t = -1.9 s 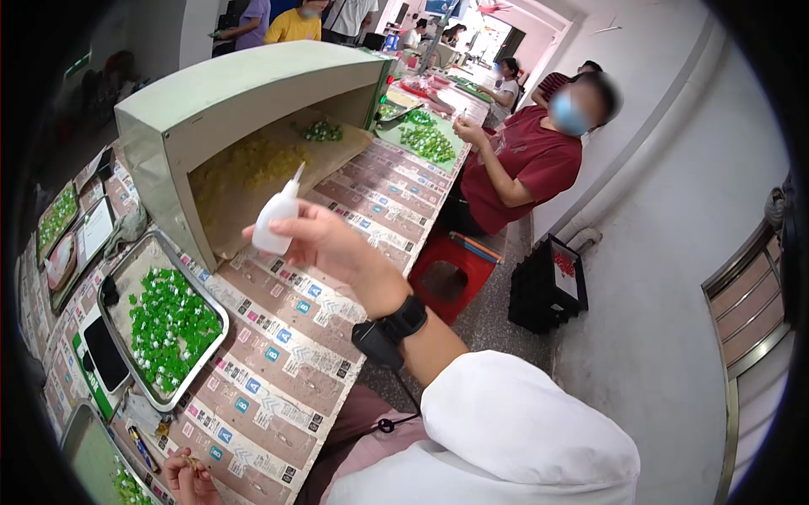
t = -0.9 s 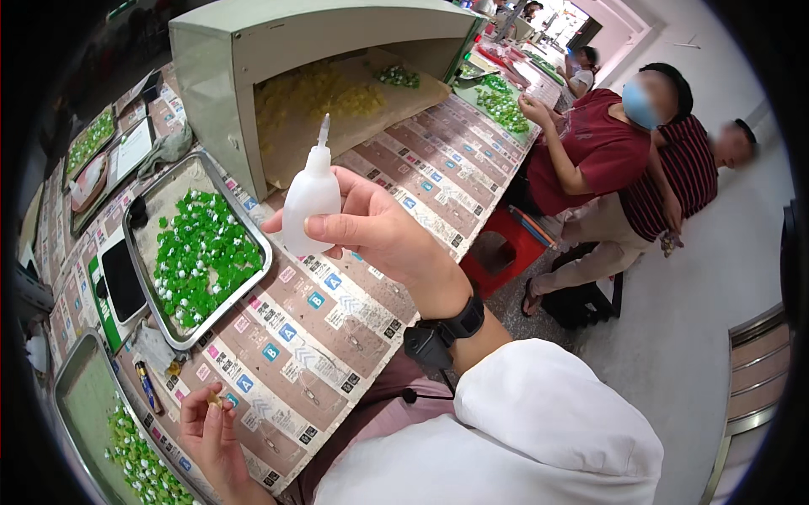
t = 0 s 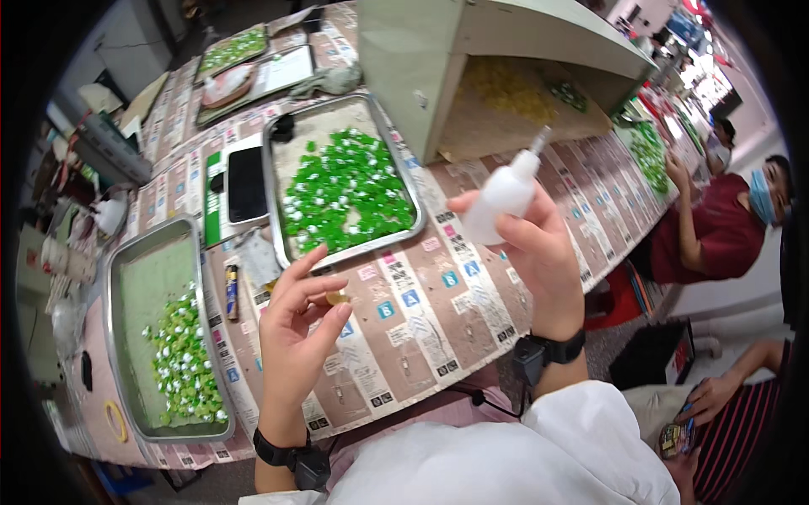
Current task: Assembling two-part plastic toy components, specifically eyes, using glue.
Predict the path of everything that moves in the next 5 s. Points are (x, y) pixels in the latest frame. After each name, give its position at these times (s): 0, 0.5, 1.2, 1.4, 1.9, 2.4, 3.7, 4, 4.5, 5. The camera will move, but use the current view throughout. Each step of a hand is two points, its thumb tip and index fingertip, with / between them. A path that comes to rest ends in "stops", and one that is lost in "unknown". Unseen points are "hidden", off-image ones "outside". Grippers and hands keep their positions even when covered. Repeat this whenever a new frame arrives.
white plastic glue bottle: (502, 202) (484, 241) (439, 288) (471, 297) (425, 343) (418, 343) (334, 224) (354, 164) (370, 184) (371, 152)
translucent yellow toy shell: (336, 298) (336, 284) (341, 356) (368, 351) (369, 359) (369, 359) (241, 257) (245, 220) (256, 222) (257, 236)
left hand: (346, 309)/(344, 281) (346, 300)/(341, 271) (346, 370)/(332, 341) (375, 367)/(366, 334) (378, 375)/(372, 340) (378, 375)/(374, 339) (247, 287)/(240, 250) (248, 233)/(243, 203) (256, 239)/(250, 209) (258, 250)/(254, 222)
right hand: (501, 218)/(488, 175) (479, 261)/(471, 219) (449, 291)/(426, 258) (495, 288)/(474, 242) (451, 340)/(444, 290) (441, 338)/(435, 294) (332, 224)/(329, 185) (359, 150)/(350, 123) (365, 176)/(357, 146) (363, 148)/(360, 115)

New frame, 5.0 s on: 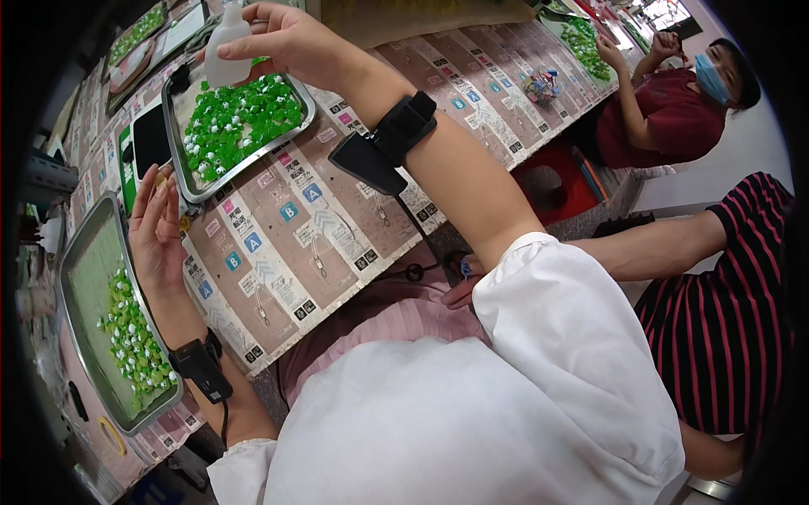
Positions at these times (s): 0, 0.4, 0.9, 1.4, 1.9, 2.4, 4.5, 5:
white plastic glue bottle: (227, 50) (216, 70) (203, 97) (190, 129) (232, 248) (239, 244) stops
translucent yellow toy shell: (162, 179) (156, 179) (159, 181) (294, 295) (239, 379) (360, 394) hidden (90, 264)
left hand: (163, 191)/(159, 168) (155, 198)/(149, 174) (159, 197)/(154, 169) (288, 314)/(286, 271) (236, 397)/(228, 357) (362, 404)/(372, 386) unknown
right hand: (225, 53)/(227, 31) (210, 30)/(209, 17) (210, 15)/(208, 5) (196, 131)/(187, 101) (254, 253)/(231, 225) (238, 73)/(215, 80) (714, 78)/(723, 53) outside

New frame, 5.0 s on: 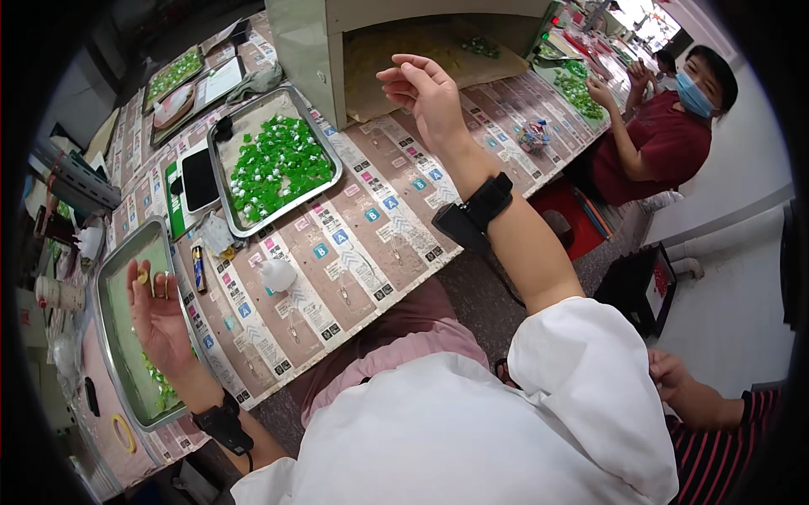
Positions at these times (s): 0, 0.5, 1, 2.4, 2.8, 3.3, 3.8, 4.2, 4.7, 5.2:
translucent yellow toy shell: (143, 275) (161, 237) hidden (153, 180) (153, 182) (169, 175) (173, 183) (175, 203) (198, 285) (204, 307)
left hand: (135, 294)/(134, 265) (155, 247)/(156, 226) (134, 200)/(140, 192) (144, 185)/(152, 172) (146, 183)/(151, 174) (158, 177)/(164, 169) (164, 187)/(170, 177) (166, 210)/(170, 192) (207, 294)/(189, 268) (213, 319)/(192, 292)
right hand: (404, 68)/(396, 62) (315, 92)/(307, 101) (256, 88)/(261, 89) (260, 93)/(265, 97) (261, 71)/(256, 81) (260, 83)/(254, 94) (257, 94)/(251, 106) (252, 91)/(247, 102) (261, 166)/(250, 172) (288, 284)/(266, 252)

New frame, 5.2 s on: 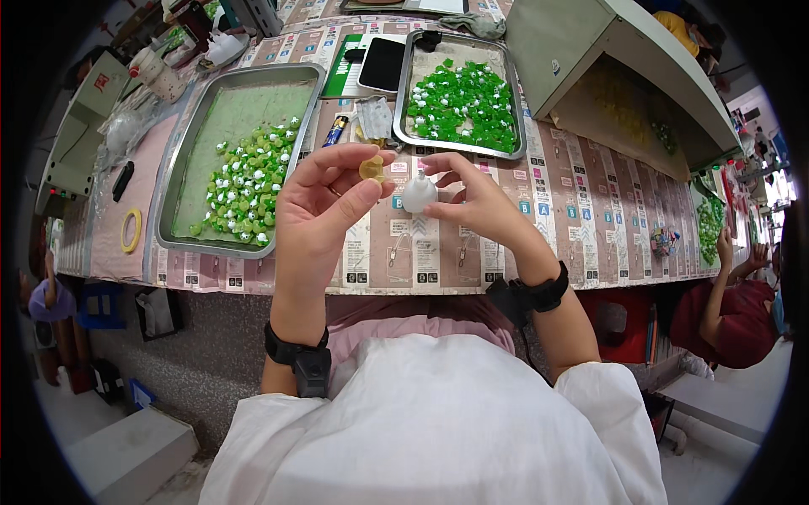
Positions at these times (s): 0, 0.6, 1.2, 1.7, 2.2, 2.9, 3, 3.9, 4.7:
white plastic glue bottle: (418, 194) (537, 177) (550, 237) (545, 240) (540, 236) (536, 239) (537, 240) (523, 250) (537, 254)
translucent yellow toy shell: (372, 169) (421, 225) (438, 247) (436, 251) (436, 248) (438, 248) (438, 246) hidden (431, 236)
left hand: (373, 187)/(368, 146) (424, 244)/(423, 201) (438, 265)/(449, 226) (438, 269)/(452, 231) (436, 268)/(451, 227) (439, 268)/(442, 220) (438, 267)/(440, 220) unknown
right hand: (429, 208)/(428, 166) (557, 192)/(534, 147) (553, 246)/(557, 190) (541, 249)/(552, 193) (529, 246)/(541, 190) (524, 245)/(542, 191) (519, 248)/(540, 195) (493, 260)/(528, 206) (501, 269)/(536, 215)

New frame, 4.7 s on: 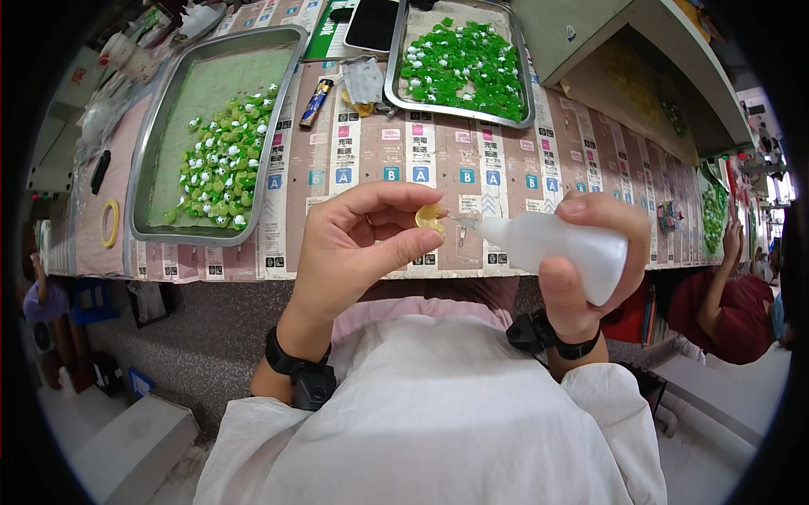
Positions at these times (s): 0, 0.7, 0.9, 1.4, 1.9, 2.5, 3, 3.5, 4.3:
white plastic glue bottle: (560, 250) (566, 239) (563, 241) (566, 250) (602, 181) (466, 143) (464, 132) stops
translucent yellow toy shell: (430, 220) (429, 218) (429, 219) (429, 222) (418, 216) (313, 30) hidden hidden hidden
right hand: (520, 272)/(567, 207) (552, 264)/(583, 192) (550, 266)/(583, 197) (559, 275)/(582, 208) (637, 194)/(618, 151) (467, 146)/(469, 121) (502, 152)/(508, 109) (589, 76)/(587, 73) (506, 101)/(500, 86)

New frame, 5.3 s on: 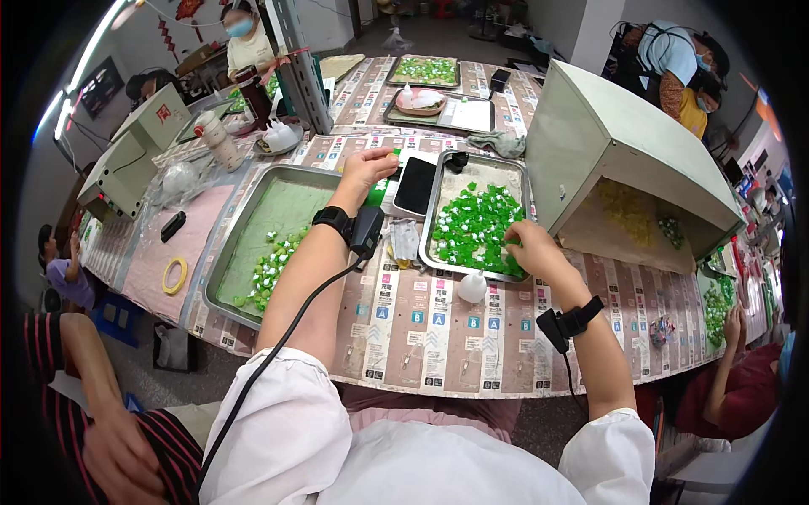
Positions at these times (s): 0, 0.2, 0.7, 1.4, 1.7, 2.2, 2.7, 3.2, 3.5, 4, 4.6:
green toy piece with white eyes: hidden (513, 237) (520, 232) (532, 278) (559, 289) (569, 286) (576, 293) (575, 294) (576, 293) (578, 291) (566, 294)
left hand: (397, 158)/(396, 152) (397, 157)/(396, 150) (396, 158)/(395, 150) (395, 158)/(394, 151) (402, 162)/(400, 152) (404, 162)/(401, 152) (414, 167)/(411, 157) unknown
right hand: (514, 248)/(514, 238) (519, 243)/(518, 232) (528, 233)/(528, 226) (542, 282)/(540, 269) (565, 297)/(569, 282) (577, 293)/(582, 281) (585, 299)/(589, 290) (584, 298)/(588, 291) (586, 298)/(591, 290) (587, 298)/(591, 290) (575, 302)/(582, 290)

